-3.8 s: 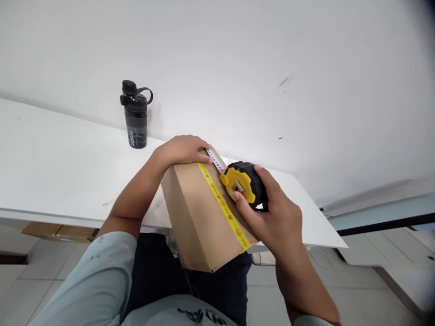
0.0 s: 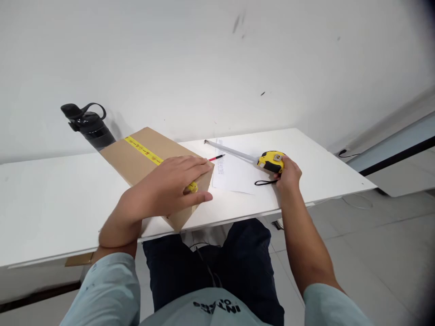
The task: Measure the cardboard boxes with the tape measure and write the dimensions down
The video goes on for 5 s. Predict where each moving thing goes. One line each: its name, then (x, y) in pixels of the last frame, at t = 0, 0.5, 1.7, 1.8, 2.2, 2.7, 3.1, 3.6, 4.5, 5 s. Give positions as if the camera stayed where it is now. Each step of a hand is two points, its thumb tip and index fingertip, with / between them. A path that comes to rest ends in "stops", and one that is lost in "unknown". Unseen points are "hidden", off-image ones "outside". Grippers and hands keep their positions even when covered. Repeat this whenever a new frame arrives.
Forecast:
brown cardboard box with yellow tape: (158, 172) (176, 156) stops
yellow and black tape measure: (271, 163) hidden (263, 147) stops
red and black pen: (215, 158) (215, 158) (221, 150) (225, 149) (250, 150) (235, 153) stops
left hand: (210, 196)/(217, 172) (212, 165)/(206, 161) (202, 162)/(206, 165) (200, 162)/(204, 169) (203, 163)/(205, 169) (203, 160)/(202, 166) (203, 162)/(202, 170) (202, 163)/(203, 170) (206, 155)/(199, 167) (205, 163)/(200, 169)

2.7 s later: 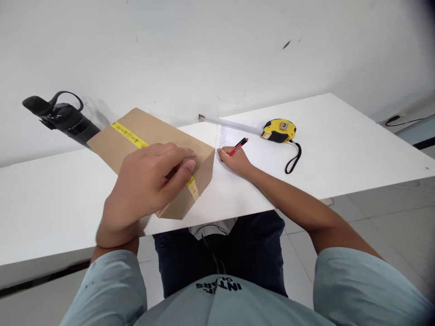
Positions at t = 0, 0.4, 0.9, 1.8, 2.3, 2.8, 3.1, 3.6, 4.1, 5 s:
red and black pen: (235, 149) (235, 149) (234, 150) (234, 150) (231, 150) (230, 151) (230, 151) (228, 152) (224, 152) (228, 159)
left hand: (190, 163)/(193, 166) (190, 165)/(193, 171) (190, 166)/(195, 172) (192, 157)/(188, 170) (194, 165)/(190, 171) (195, 166)/(192, 172) (196, 164)/(195, 170) (199, 165)/(197, 163) stops
right hand: (215, 148)/(225, 160) (217, 151)/(222, 162) (216, 150)/(224, 161) (219, 149)/(229, 159) (220, 150)/(230, 159) (220, 149)/(231, 158) (220, 150)/(230, 159) (221, 147)/(232, 157) (220, 148)/(231, 158) (223, 142)/(228, 153)

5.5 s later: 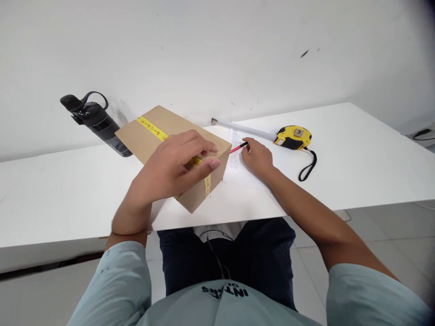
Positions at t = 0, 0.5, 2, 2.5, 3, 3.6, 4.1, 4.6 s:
brown cardboard box with yellow tape: (175, 152) (175, 151) (164, 169) (167, 170) (168, 170) (179, 168) (182, 162) (182, 163)
yellow and black tape measure: (294, 138) (290, 135) (256, 160) (149, 218) (160, 220) (160, 232) (194, 209) (186, 216)
left hand: (220, 162)/(217, 157) (217, 160)/(213, 161) (226, 162)/(223, 143) (226, 170)/(220, 140) (225, 171)/(219, 159) (172, 133)/(177, 136) (176, 131)/(181, 134) (174, 129)/(179, 132)
right hand: (245, 149)/(242, 140) (294, 127)/(301, 124) (308, 130)/(339, 134) (231, 146)/(263, 150) (226, 154)/(267, 162) (234, 166)/(265, 175) (224, 179)/(255, 190) (227, 179)/(251, 190)

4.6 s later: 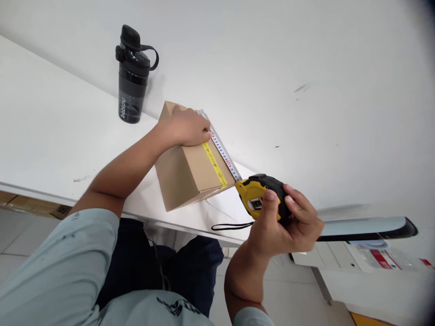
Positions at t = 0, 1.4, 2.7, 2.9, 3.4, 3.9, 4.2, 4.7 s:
brown cardboard box with yellow tape: (192, 161) (226, 168) (243, 170) (245, 170) (246, 171) (246, 171) (235, 172) (227, 175)
yellow and black tape measure: (264, 199) (275, 169) (277, 167) (266, 156) stops
left hand: (211, 133)/(206, 137) (250, 156)/(231, 170) (255, 193)/(249, 181) (256, 190)/(253, 181) (257, 189)/(252, 180) (257, 187)/(251, 181) (251, 186)/(247, 170) (240, 187)/(236, 171)
right hand: (263, 190)/(280, 203) (297, 161)/(292, 163) (307, 152)/(289, 161) (300, 141)/(278, 147) (298, 140)/(278, 145) (298, 140)/(277, 145) (298, 139)/(277, 145) (301, 137)/(278, 145)

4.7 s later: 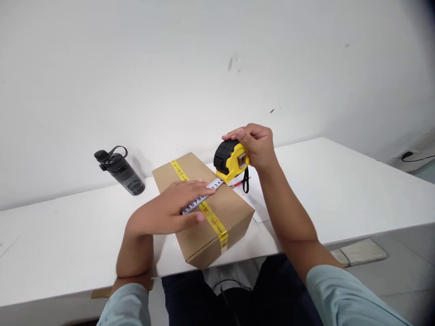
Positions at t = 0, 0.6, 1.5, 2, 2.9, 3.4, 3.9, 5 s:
brown cardboard box with yellow tape: (203, 208) (199, 210) (167, 224) (164, 220) (190, 241) (194, 231) (206, 238) (206, 238)
yellow and black tape measure: (231, 159) (241, 156) (261, 142) (269, 137) (255, 150) (239, 154) (225, 161) (233, 173)
left hand: (211, 219)/(218, 191) (191, 190)/(199, 189) (162, 171)/(164, 166) (157, 161)/(160, 165) (171, 172)/(176, 173) (170, 163)/(172, 157) (188, 173)/(190, 177) (199, 170)/(200, 163)
right hand: (238, 130)/(237, 141) (255, 122)/(253, 139) (294, 103)/(278, 126) (310, 99)/(288, 120) (280, 120)/(274, 134) (252, 127)/(251, 137) (225, 141)/(227, 151) (221, 162)/(226, 164)

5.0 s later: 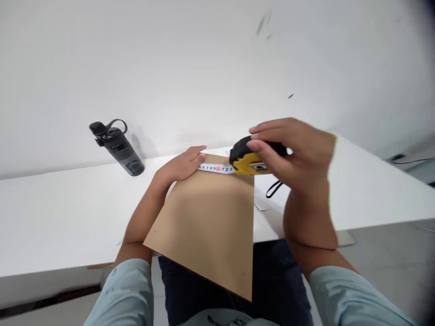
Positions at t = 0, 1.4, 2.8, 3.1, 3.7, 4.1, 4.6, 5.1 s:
brown cardboard box with yellow tape: (207, 222) (210, 214) (210, 213) (211, 214) (207, 212) (198, 219) (192, 216) (193, 212)
yellow and black tape measure: (255, 157) (275, 178) (288, 196) (286, 199) (287, 199) (279, 202) (264, 215) (263, 201)
red and black pen: hidden hidden hidden hidden hidden hidden (260, 156) (311, 165)
left hand: (207, 153)/(206, 146) (206, 155)/(207, 164) (205, 154)/(205, 162) (206, 154)/(206, 163) (205, 153)/(206, 162) (203, 151)/(204, 156) (202, 149)/(202, 151) (203, 148)/(202, 154)
right hand: (244, 143)/(247, 146) (291, 165)/(282, 163) (283, 221)/(327, 188) (275, 224)/(320, 202) (308, 164)/(293, 153) (243, 178)/(241, 168) (273, 157)/(267, 161) (295, 153)/(298, 152)

